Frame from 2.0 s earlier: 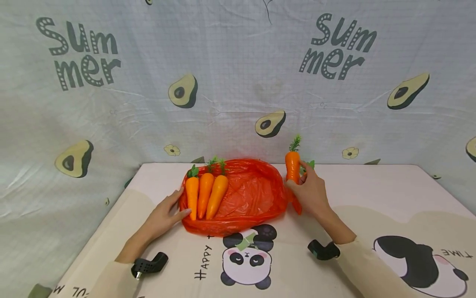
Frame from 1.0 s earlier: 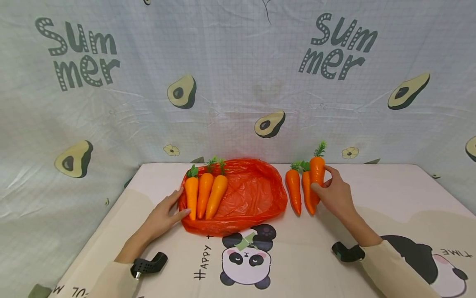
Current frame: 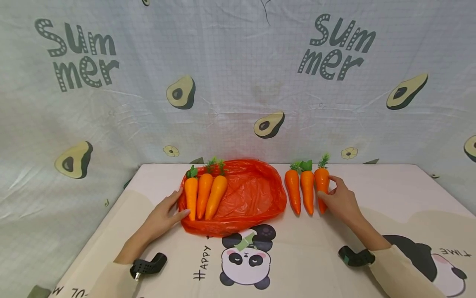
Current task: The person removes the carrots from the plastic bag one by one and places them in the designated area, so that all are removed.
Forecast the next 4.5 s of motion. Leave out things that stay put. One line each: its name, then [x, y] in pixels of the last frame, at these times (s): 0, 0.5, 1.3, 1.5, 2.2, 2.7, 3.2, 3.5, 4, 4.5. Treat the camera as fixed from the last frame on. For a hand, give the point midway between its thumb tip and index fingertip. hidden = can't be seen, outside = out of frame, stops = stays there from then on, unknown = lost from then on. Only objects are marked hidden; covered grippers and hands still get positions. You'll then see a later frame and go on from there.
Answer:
right hand: [323, 186] [324, 189] [321, 190] [320, 190] [319, 189] [323, 185] [319, 180] [308, 177] [283, 176] [268, 177]

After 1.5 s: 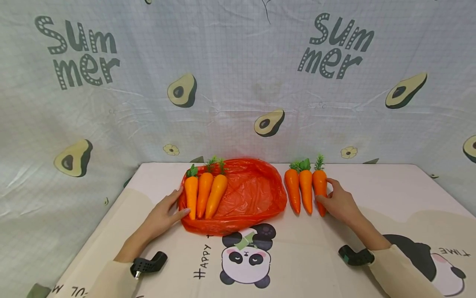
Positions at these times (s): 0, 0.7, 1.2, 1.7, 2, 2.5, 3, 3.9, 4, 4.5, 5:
right hand: [320, 189] [319, 188] [322, 184] [319, 179] [308, 176] [284, 174] [268, 176] [248, 178] [246, 179] [234, 183] [223, 187]

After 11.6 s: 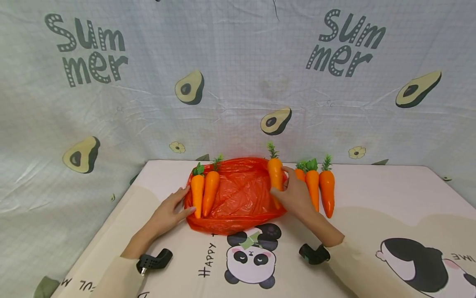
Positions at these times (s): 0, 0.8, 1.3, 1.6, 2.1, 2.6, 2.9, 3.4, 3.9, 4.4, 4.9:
light orange toy carrot: [276, 176] [292, 178] [303, 175] [308, 176] [314, 178] [321, 178] [327, 179] [338, 180] [343, 183] [344, 186] [344, 187]
right hand: [275, 178] [292, 179] [303, 178] [309, 178] [315, 181] [322, 180] [327, 180] [339, 181] [343, 184] [344, 188] [345, 189]

